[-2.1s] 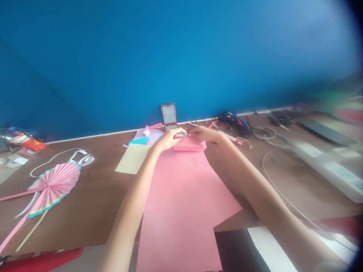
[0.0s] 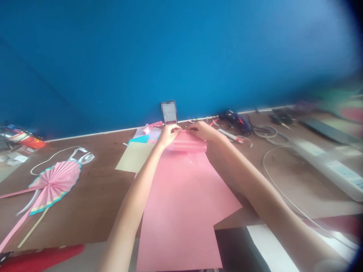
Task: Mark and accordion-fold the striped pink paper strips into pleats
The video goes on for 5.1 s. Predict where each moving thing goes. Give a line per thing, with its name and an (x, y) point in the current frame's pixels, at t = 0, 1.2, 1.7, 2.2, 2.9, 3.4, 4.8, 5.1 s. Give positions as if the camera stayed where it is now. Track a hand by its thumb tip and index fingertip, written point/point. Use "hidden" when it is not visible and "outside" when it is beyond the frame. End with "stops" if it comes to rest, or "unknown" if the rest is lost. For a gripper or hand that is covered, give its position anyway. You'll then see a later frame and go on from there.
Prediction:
pleated pink paper strip with striped edge: (188, 141) (188, 141) (188, 141) (188, 141) (188, 141) (187, 141) (190, 145) (192, 147)
left hand: (182, 129)/(183, 130) (182, 129)/(183, 128) (183, 129)/(183, 129) (182, 130)/(182, 130) (182, 129)/(182, 129) (183, 129)/(182, 129) (180, 136)/(185, 135) (181, 143)/(184, 140)
right hand: (189, 131)/(187, 134) (188, 129)/(189, 135) (187, 130)/(188, 135) (187, 130)/(189, 136) (189, 131)/(187, 134) (188, 131)/(187, 134) (200, 137)/(194, 139) (206, 140)/(194, 141)

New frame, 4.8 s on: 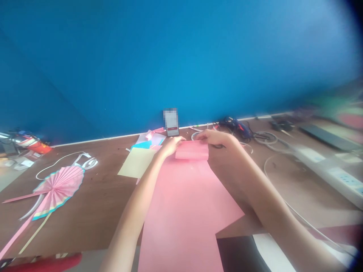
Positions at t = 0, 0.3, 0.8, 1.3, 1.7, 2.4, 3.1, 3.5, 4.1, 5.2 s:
left hand: (182, 142)/(187, 141) (182, 149)/(186, 145) (188, 151)/(188, 152) (185, 147)/(188, 150) (178, 151)/(188, 145) (188, 141)/(189, 143) (185, 140)/(183, 146) (182, 147)/(186, 143) (183, 147)/(191, 140) (189, 139)/(186, 145)
right hand: (201, 143)/(195, 144) (207, 146)/(195, 147) (199, 146)/(190, 149) (194, 143)/(190, 145) (192, 144)/(190, 146) (195, 139)/(187, 140) (192, 136)/(189, 139) (194, 136)/(192, 133) (197, 128)/(193, 123) (195, 128)/(193, 127)

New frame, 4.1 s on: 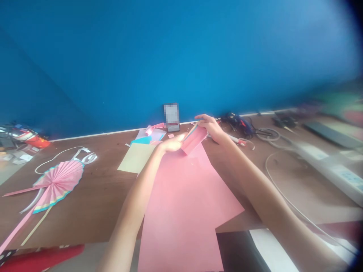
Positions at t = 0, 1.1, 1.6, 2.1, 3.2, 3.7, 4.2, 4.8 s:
pleated pink paper strip with striped edge: (193, 140) (194, 140) (192, 142) (188, 138) (189, 148) stops
left hand: (183, 143)/(192, 136) (190, 135)/(187, 141) (186, 139)/(187, 141) (182, 132)/(186, 129) (183, 157)/(185, 158) (183, 153)/(184, 154) stops
right hand: (198, 124)/(195, 119) (196, 123)/(194, 123) (194, 124)/(192, 122) (191, 127)/(190, 128) (196, 154)/(195, 156) (198, 149)/(196, 151) (196, 152)/(192, 153) (194, 152)/(192, 153)

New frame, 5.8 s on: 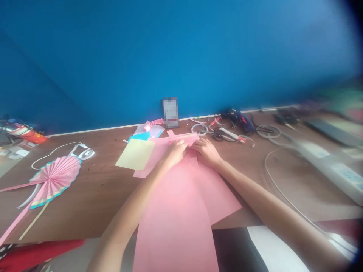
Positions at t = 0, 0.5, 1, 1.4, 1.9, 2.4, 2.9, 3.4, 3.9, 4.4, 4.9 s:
left hand: (187, 150)/(188, 151) (188, 150)/(189, 152) (188, 151)/(189, 151) (185, 152)/(188, 152) (182, 152)/(186, 153) (182, 153)/(184, 152) (184, 150)/(183, 151) (182, 153)/(182, 152) (176, 157)/(172, 153) (174, 156)/(172, 152) (177, 143)/(178, 147)
right hand: (196, 150)/(190, 150) (197, 150)/(191, 151) (193, 150)/(191, 151) (194, 149)/(190, 150) (196, 149)/(190, 150) (198, 150)/(188, 152) (196, 151)/(187, 153) (196, 152)/(194, 154) (199, 150)/(198, 154) (198, 149)/(195, 150) (200, 145)/(196, 147)

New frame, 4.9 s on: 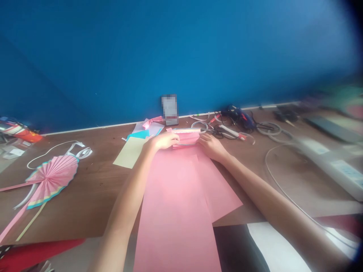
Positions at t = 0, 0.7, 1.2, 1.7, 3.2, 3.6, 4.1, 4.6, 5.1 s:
pleated pink paper strip with striped edge: (185, 138) (190, 139) (191, 145) (191, 148) (193, 139) (192, 137) (192, 136) stops
left hand: (177, 141)/(178, 145) (190, 144)/(193, 148) (194, 144)/(193, 148) (191, 150)/(194, 148) (194, 145)/(192, 146) (195, 144)/(193, 145) (194, 143)/(191, 145) (191, 144)/(192, 144) (195, 143)/(194, 144)

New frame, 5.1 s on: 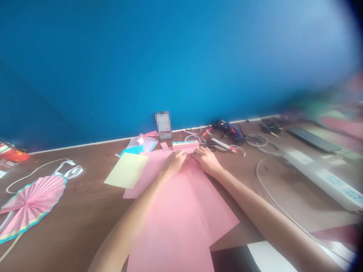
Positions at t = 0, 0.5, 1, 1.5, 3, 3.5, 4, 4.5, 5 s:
left hand: (189, 157)/(188, 158) (186, 159)/(187, 157) (182, 158)/(185, 158) (182, 158)/(186, 156) (181, 154)/(180, 153) (184, 154)/(182, 154) (183, 154)/(183, 152) (183, 152)/(184, 156) (184, 154)/(186, 154)
right hand: (193, 157)/(191, 158) (194, 157)/(191, 157) (198, 155)/(193, 156) (199, 153)/(196, 154) (199, 152)/(196, 152) (199, 153)/(196, 153) stops

